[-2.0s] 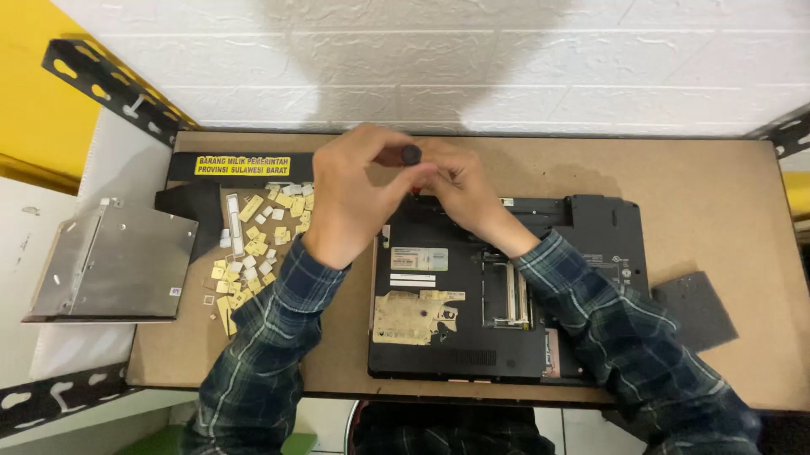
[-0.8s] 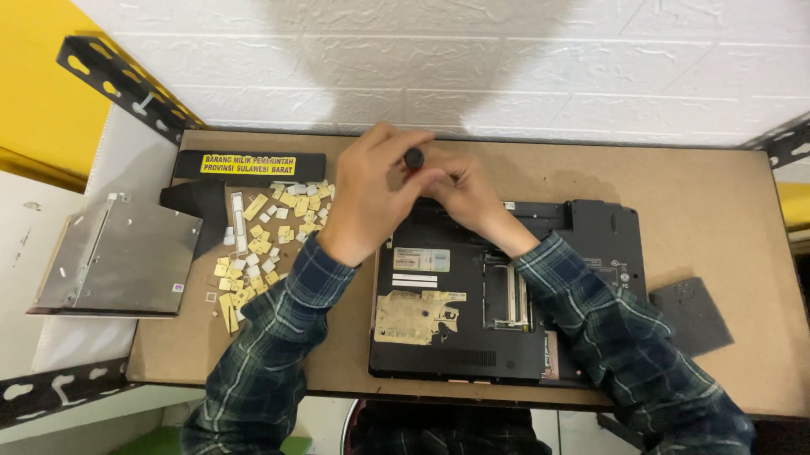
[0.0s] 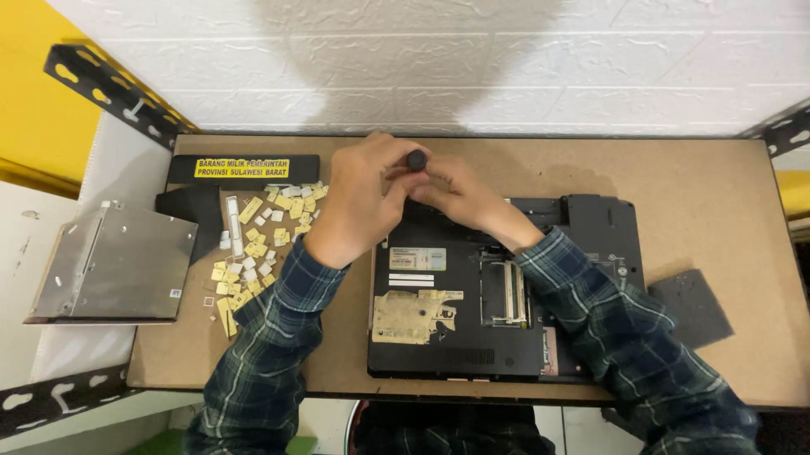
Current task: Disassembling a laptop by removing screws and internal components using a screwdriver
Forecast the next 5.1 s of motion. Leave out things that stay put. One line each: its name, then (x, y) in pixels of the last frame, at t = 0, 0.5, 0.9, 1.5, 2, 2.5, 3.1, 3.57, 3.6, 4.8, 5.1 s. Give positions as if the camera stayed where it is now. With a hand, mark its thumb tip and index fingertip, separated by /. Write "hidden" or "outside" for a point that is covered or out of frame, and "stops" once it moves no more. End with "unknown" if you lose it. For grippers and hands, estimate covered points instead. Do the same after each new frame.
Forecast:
red and black screwdriver: (416, 163) (413, 167) (438, 173) (438, 172) (451, 167) (447, 154) (455, 147) (456, 146) (456, 147) (359, 145) (323, 153)
left hand: (425, 173)/(430, 159) (413, 172)/(428, 149) (442, 177)/(446, 156) (439, 174)/(440, 155) (463, 181)/(459, 163) (472, 169)/(464, 138) (466, 158)/(470, 132) (475, 153)/(476, 116) (475, 153)/(475, 115) (354, 125)/(346, 97) (306, 123)/(298, 103)
right hand: (403, 193)/(398, 184) (425, 191)/(418, 149) (471, 160)/(470, 137) (474, 163)/(472, 144) (440, 190)/(436, 184) (432, 191)/(435, 170) (434, 190)/(435, 168) (440, 190)/(443, 179) (441, 191)/(443, 180) (465, 203)/(463, 198) (449, 202)/(449, 199)

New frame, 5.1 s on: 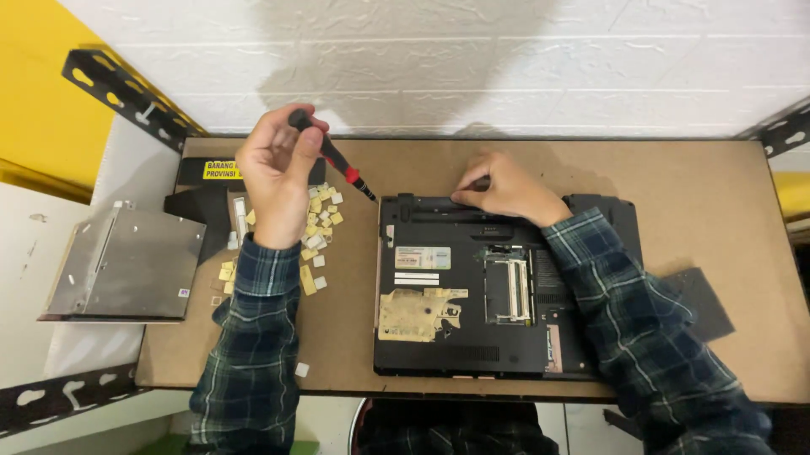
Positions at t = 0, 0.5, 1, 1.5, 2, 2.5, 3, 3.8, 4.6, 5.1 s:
red and black screwdriver: (333, 154) (324, 158) (327, 159) (336, 167) (334, 166) (342, 136) (500, 217) (636, 162) (651, 154) (643, 159)
left hand: (317, 125)/(310, 106) (311, 126)/(302, 109) (315, 129)/(305, 113) (327, 137)/(318, 121) (328, 140)/(318, 123) (293, 134)/(288, 134) (469, 280)/(450, 240) (282, 265)/(283, 265) (378, 184)/(376, 169) (431, 318)/(437, 318)
right hand: (454, 204)/(454, 200) (442, 194)/(442, 187) (416, 198)/(416, 190) (530, 218)/(522, 203) (532, 216)/(528, 199) (540, 200)/(542, 172) (513, 205)/(481, 206) (617, 163)/(608, 162) (633, 156)/(621, 151) (625, 160)/(613, 157)

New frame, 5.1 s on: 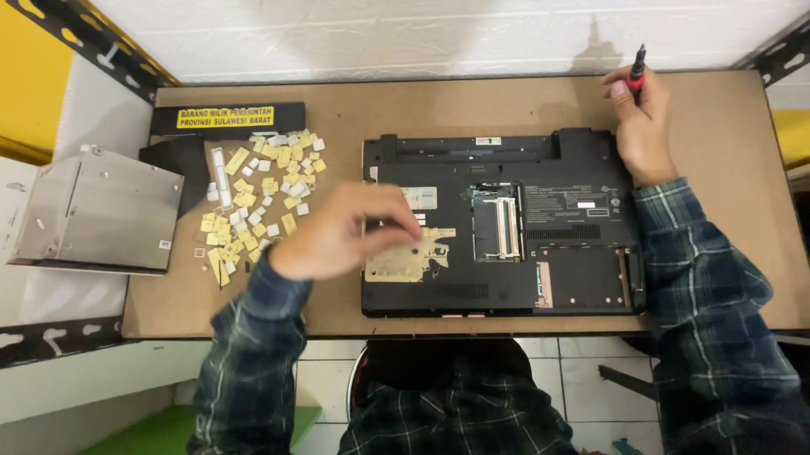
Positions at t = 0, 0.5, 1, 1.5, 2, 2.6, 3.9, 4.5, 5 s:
red and black screwdriver: (635, 80) (634, 81) (632, 96) (601, 111) (670, 79) (659, 82) (661, 83) (635, 89) (645, 87)
left hand: (415, 239)/(420, 238) (414, 248)/(419, 246) (350, 230)/(356, 229) (364, 226)/(368, 228) (340, 221)/(339, 221) (333, 234)/(336, 235) (322, 232)/(325, 233) (342, 228)/(347, 228) (347, 227)/(355, 228)
right hand: (617, 83)/(605, 80) (616, 81)/(603, 83) (608, 93)/(623, 131) (579, 112)/(610, 139) (643, 71)/(624, 99) (633, 78)/(624, 103) (637, 70)/(617, 100) (609, 81)/(597, 99) (618, 79)/(607, 102)

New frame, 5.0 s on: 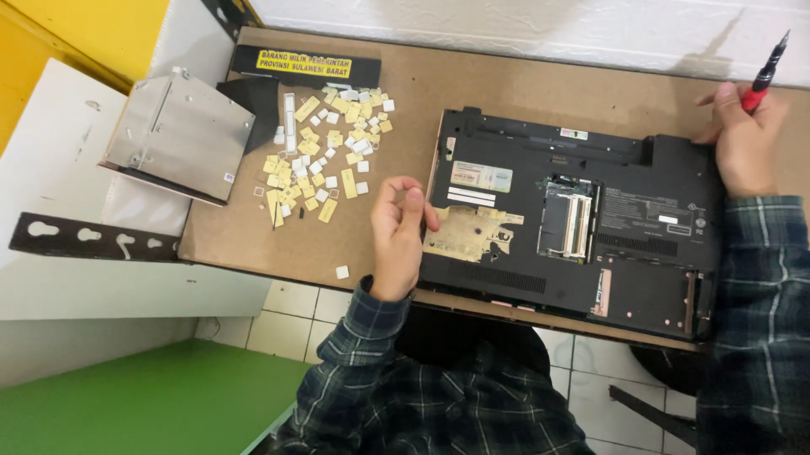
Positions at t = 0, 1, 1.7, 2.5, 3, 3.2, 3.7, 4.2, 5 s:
red and black screwdriver: (754, 95) (764, 86) (761, 85) (754, 87) (728, 96) (701, 113) (692, 117) (809, 105) (745, 102)
black laptop: (571, 221) (571, 221) (571, 221) (571, 221) (574, 209) (572, 211) (576, 211) (606, 189) (586, 190)
left hand: (417, 188)/(423, 191) (469, 196)/(470, 192) (499, 246)/(507, 235) (484, 243)/(496, 245) (434, 208)/(441, 195) (426, 207)/(433, 205) (446, 215)/(449, 223) (434, 235)/(441, 245) (431, 224)/(439, 230)
right hand: (725, 82)/(705, 106) (731, 73)/(710, 108) (730, 71)/(708, 91) (725, 75)/(704, 94) (697, 96)/(720, 131) (674, 110)/(703, 146) (671, 108)/(706, 154) (801, 77)/(799, 110) (723, 81)/(745, 131)

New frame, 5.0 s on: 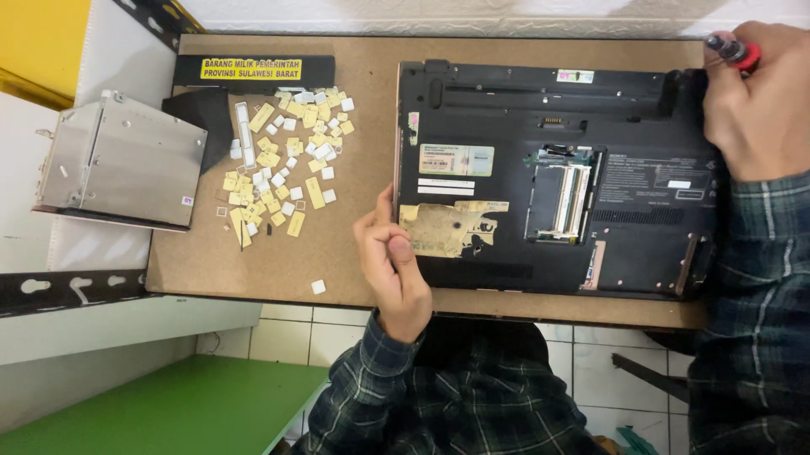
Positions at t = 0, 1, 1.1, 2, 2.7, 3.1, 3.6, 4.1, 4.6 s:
red and black screwdriver: (740, 54) (694, 64) stops
black laptop: (562, 181) (561, 198) stops
left hand: (395, 238)/(408, 241) (414, 225)/(423, 226) (418, 227)/(417, 203) (406, 228)/(406, 220) (476, 257)/(476, 256) (470, 256)/(470, 259) (406, 226)/(410, 217) (340, 200)/(344, 200) (273, 136)/(259, 132)
right hand: (713, 34)/(744, 88) (671, 57)/(714, 113) (671, 56)/(714, 109) (664, 56)/(715, 110) (664, 60)/(710, 113) (664, 59)/(713, 112) (664, 62)/(713, 109) (670, 64)/(729, 117) (669, 63)/(724, 113)

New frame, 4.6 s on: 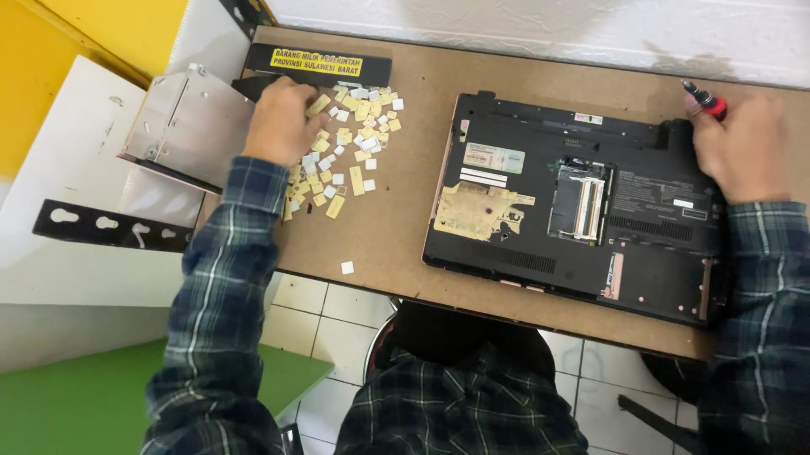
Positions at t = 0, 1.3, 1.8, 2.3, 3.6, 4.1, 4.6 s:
left hand: (328, 119)/(315, 114) (340, 142)/(342, 138) (365, 118)/(367, 90) (348, 135)/(347, 139) (370, 97)/(364, 103) (361, 105)/(366, 101) (364, 125)/(358, 89)
right hand: (686, 100)/(731, 148) (688, 99)/(734, 146) (690, 100)/(730, 146) (692, 100)/(724, 143) (697, 109)/(704, 131) stops

